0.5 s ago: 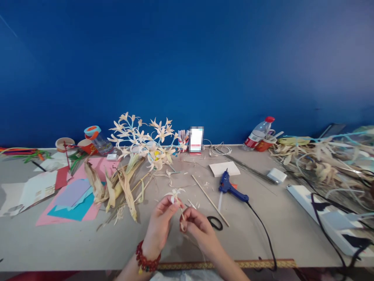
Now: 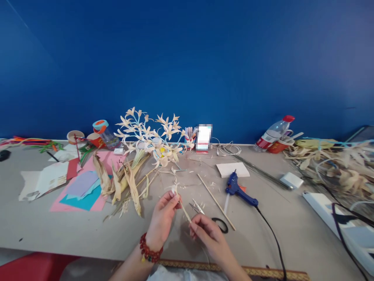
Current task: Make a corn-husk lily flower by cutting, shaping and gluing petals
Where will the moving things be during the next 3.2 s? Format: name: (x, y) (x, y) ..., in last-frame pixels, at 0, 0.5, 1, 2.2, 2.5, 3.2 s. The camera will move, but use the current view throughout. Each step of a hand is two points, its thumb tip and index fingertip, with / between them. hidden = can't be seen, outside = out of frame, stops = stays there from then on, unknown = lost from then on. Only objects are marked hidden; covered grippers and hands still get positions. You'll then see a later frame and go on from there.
white corn-husk lily flower: (175, 190) (180, 192) (181, 196) (187, 196) (183, 196) (162, 193)
left hand: (179, 195)/(178, 199) (183, 197)/(182, 200) (183, 201)/(186, 205) (186, 203)/(185, 204) (180, 202)/(179, 205) (162, 200)/(162, 201)
right hand: (193, 222)/(193, 231) (190, 213)/(187, 212) (192, 210)/(191, 216) (196, 207)/(193, 211) (193, 208)/(191, 211) (204, 204)/(200, 206)

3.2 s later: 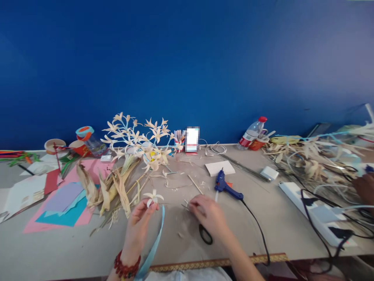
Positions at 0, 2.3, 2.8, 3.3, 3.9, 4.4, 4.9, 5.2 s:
white corn-husk lily flower: (154, 197) (177, 189) stops
blue hot glue gun: (224, 184) hidden hidden (208, 217) (207, 217) (207, 217) (209, 208) (225, 185)
left hand: (154, 204)/(154, 205) (179, 195)/(178, 202) (178, 195)/(178, 202) (178, 196)/(177, 202) (178, 197)/(178, 203) (179, 196)/(178, 201) (177, 197)/(176, 201) (176, 198)/(174, 203)

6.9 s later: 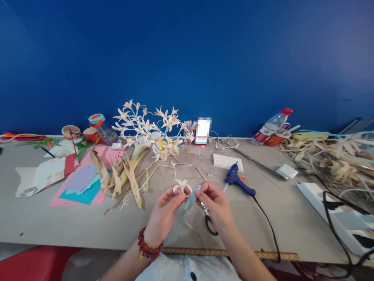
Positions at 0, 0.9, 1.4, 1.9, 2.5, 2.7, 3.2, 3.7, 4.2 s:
white corn-husk lily flower: (182, 186) (190, 184) (188, 179) (189, 180) (188, 183) stops
light blue ribbon: (189, 203) (192, 203) (185, 210) (191, 211) (191, 212) (192, 212) (190, 212) stops
left hand: (183, 194)/(181, 197) (191, 191)/(189, 192) (188, 186)/(186, 189) (190, 187)/(188, 192) (191, 188)/(187, 194) stops
right hand: (195, 191)/(201, 197) (196, 192)/(198, 193) (202, 190)/(200, 191) (194, 189)/(196, 189) (191, 186)/(195, 189) (192, 186)/(196, 189) (194, 187)/(196, 188) stops

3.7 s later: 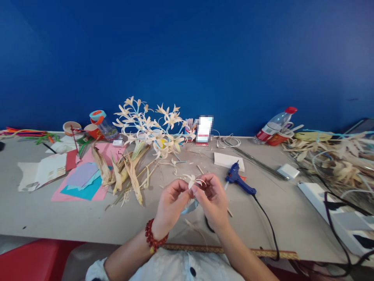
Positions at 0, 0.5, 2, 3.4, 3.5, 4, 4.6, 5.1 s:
left hand: (193, 189)/(190, 194) (191, 188)/(189, 194) (191, 190)/(189, 194) (190, 188)/(189, 191) (189, 187)/(188, 189) (189, 187)/(187, 189) (186, 185)/(185, 184) (186, 185)/(185, 189)
right hand: (194, 184)/(199, 185) (192, 185)/(197, 184) (194, 190)/(194, 188) (196, 189)/(195, 183) (198, 187)/(195, 185) (189, 195)/(191, 192) (189, 194)/(192, 196) (192, 193)/(194, 189)

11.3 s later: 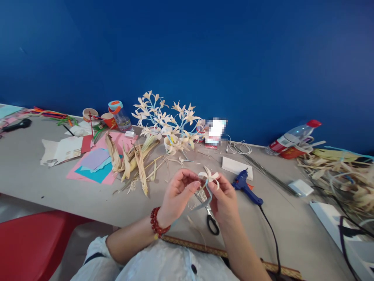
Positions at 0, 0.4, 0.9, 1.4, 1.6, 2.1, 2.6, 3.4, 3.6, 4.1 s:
light blue ribbon: (200, 206) (199, 208) (197, 213) (196, 211) (196, 211) (198, 204) (199, 208) (198, 214) stops
left hand: (200, 181)/(197, 178) (192, 178)/(190, 190) (174, 169)/(172, 173) (180, 172)/(178, 186) (183, 173)/(181, 185) (202, 187)/(204, 185) (204, 183)/(203, 184) (201, 183)/(202, 183) stops

